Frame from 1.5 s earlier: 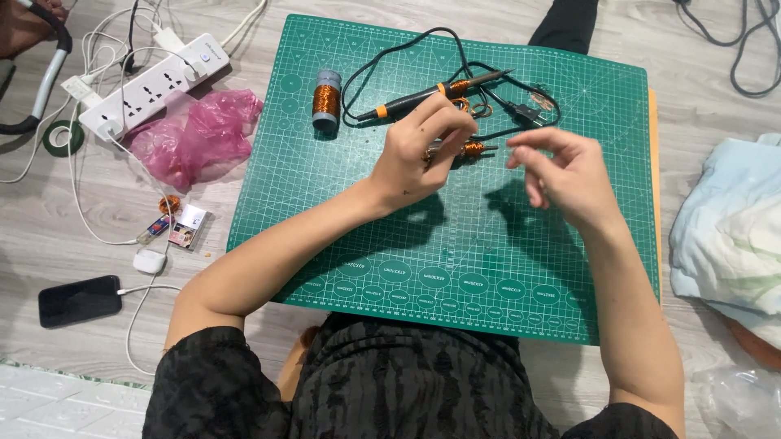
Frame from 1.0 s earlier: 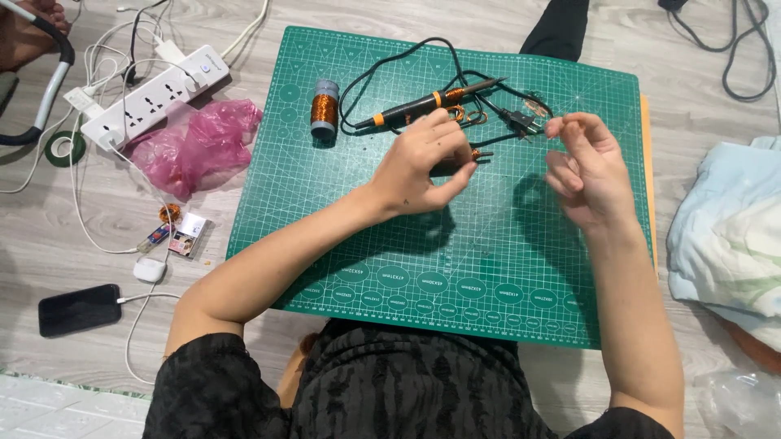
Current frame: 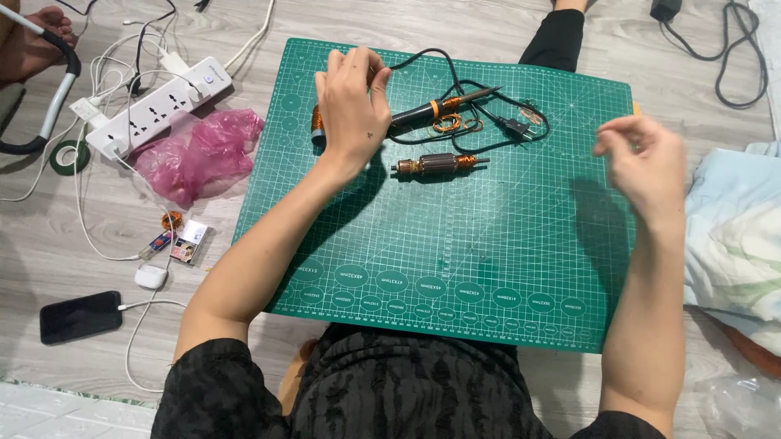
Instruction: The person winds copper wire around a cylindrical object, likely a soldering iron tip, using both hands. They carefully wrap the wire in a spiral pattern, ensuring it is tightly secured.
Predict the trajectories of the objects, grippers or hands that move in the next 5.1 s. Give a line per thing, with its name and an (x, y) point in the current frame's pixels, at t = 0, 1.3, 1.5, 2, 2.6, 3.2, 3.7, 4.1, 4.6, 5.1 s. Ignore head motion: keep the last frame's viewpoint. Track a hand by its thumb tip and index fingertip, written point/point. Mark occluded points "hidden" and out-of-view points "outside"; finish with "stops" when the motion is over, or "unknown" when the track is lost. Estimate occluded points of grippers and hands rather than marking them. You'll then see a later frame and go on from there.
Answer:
left hand: (382, 68)/(382, 76) (469, 158)/(471, 162) (447, 115)/(446, 118) (394, 74)/(403, 80) (384, 69)/(391, 73) (400, 84)/(406, 88) (436, 116)/(433, 122) (441, 123)/(443, 126) (441, 124)/(444, 124) (444, 128)/(444, 132)
right hand: (607, 136)/(601, 130) (507, 182)/(501, 161) (522, 172)/(515, 156) (578, 126)/(578, 126) (663, 121)/(658, 130) (746, 136)/(741, 167) (489, 151)/(523, 102) (561, 133)/(548, 126) (723, 121)/(713, 107) (755, 126)/(755, 135)

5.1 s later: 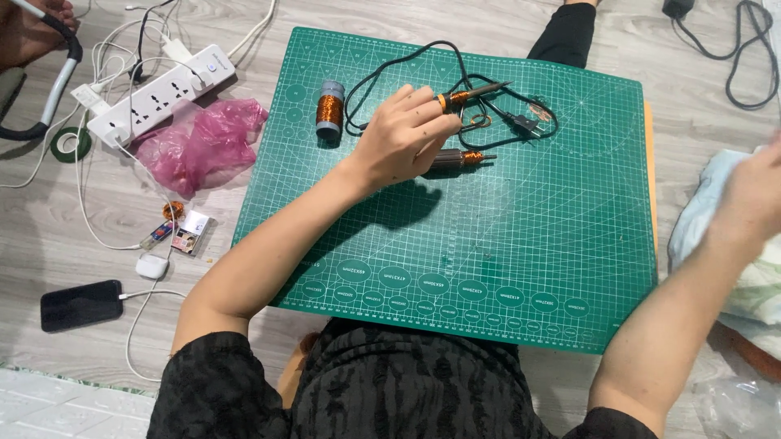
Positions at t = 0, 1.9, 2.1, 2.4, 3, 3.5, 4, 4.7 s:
motor armature with copper windings: (448, 160) (448, 160) (448, 160) (448, 160) (448, 160) (458, 160) (453, 157) (456, 177)
left hand: (454, 123)/(454, 127) (450, 125)/(446, 128) (440, 120)/(441, 121) (443, 120)/(441, 122) (459, 138)/(459, 142) (471, 161)/(473, 164) (473, 153)/(476, 158) (472, 187)/(472, 175)
right hand: (776, 125)/(775, 134) (743, 114)/(723, 105) (772, 120)/(750, 109) unknown

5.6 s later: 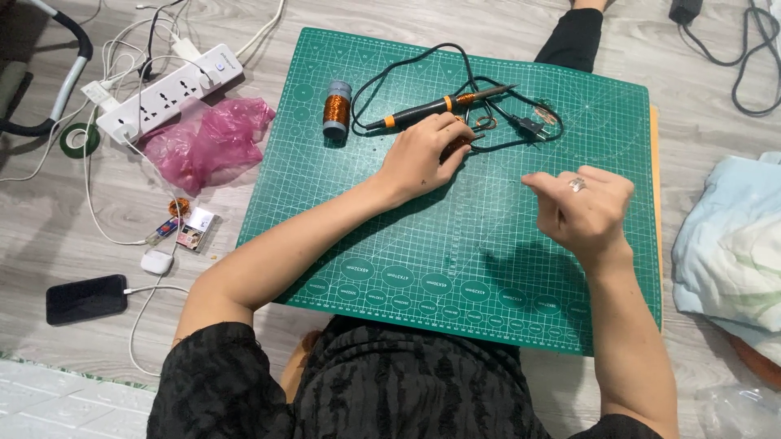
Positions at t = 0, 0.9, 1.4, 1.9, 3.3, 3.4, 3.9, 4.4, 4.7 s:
motor armature with copper windings: (453, 145) (452, 152) (452, 146) (463, 171) (475, 194) (475, 194) (470, 156) (469, 147) (472, 154)
left hand: (466, 147)/(469, 139) (471, 159)/(479, 153) (473, 145)/(483, 140) (486, 177)/(494, 169) (479, 204)/(507, 177) (480, 205)/(504, 180) (481, 166)/(486, 136) (481, 154)/(487, 132) (486, 162)/(494, 140)
right hand: (542, 169)/(527, 178) (574, 149)/(596, 96) (502, 156)/(496, 152) (516, 153)/(504, 156) (516, 147)/(506, 142) (518, 143)/(513, 146) (506, 154)/(501, 162) (512, 164)/(490, 163) (507, 161)/(488, 166)

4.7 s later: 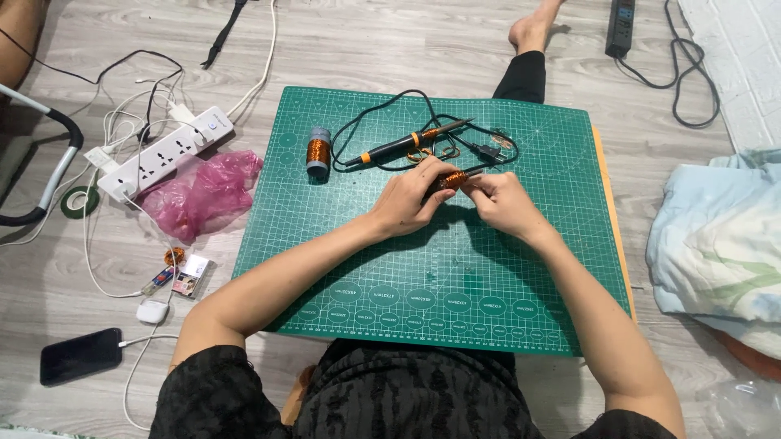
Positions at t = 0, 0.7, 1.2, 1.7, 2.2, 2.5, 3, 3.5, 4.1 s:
motor armature with copper windings: (439, 184) (448, 201) (437, 185) (444, 206) (431, 176) (440, 202) (443, 205) (429, 177) (442, 196)
left hand: (453, 190)/(457, 171) (457, 208)/(466, 181) (455, 194)/(461, 174) (460, 217)/(467, 191) (451, 183)/(455, 162) (460, 215)/(466, 198) (461, 219)/(468, 180) (452, 182)/(455, 157) (460, 208)/(466, 189)
right hand: (472, 189)/(456, 194) (481, 175)/(478, 177) (479, 189)/(467, 190) (481, 175)/(483, 179) (474, 190)/(464, 188) (474, 182)/(465, 182) (482, 174)/(481, 178) (479, 189)/(461, 186) (480, 188)/(462, 183)

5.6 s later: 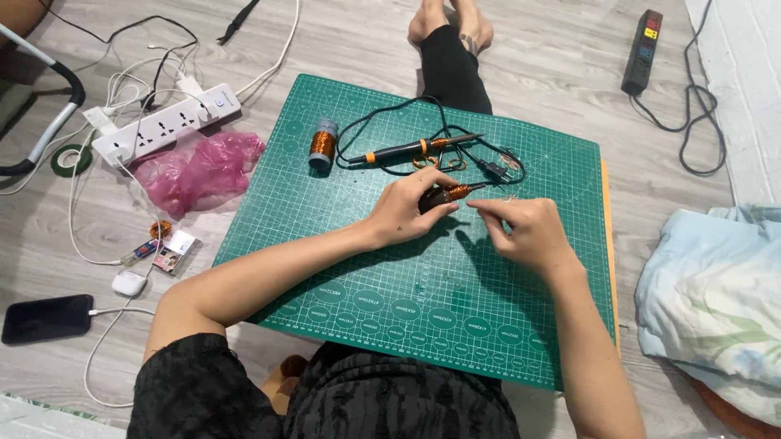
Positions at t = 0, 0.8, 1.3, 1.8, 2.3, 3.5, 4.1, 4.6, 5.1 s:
motor armature with copper windings: (438, 198) (452, 224) (449, 210) (450, 209) (455, 222) (458, 226) (449, 207) (447, 193) (457, 227)
left hand: (454, 206)/(456, 186) (461, 238)/(467, 223) (461, 219)/(463, 199) (463, 217)/(469, 203) (462, 241)/(467, 219) (465, 239)/(478, 222) (458, 218)/(467, 191) (458, 202)/(466, 179) (463, 239)/(473, 222)
right hand: (482, 204)/(471, 207) (483, 194)/(476, 195) (476, 213)/(470, 216) (488, 213)/(475, 208) (485, 197)/(483, 199) (490, 195)/(484, 195) (480, 200)/(472, 205) (484, 204)/(474, 203) (486, 195)/(485, 197)

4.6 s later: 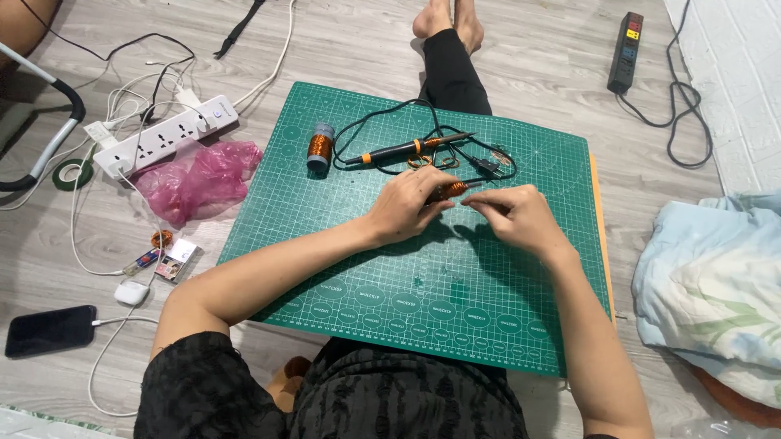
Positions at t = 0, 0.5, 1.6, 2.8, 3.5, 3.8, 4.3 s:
motor armature with copper windings: (441, 193) (451, 226) (440, 190) (435, 193) (443, 206) (449, 223) (439, 209)
left hand: (452, 202)/(459, 179) (457, 238)/(466, 221) (449, 197)/(452, 180) (446, 200)/(442, 165) (454, 215)/(464, 198) (458, 236)/(467, 220) (453, 222)/(450, 198)

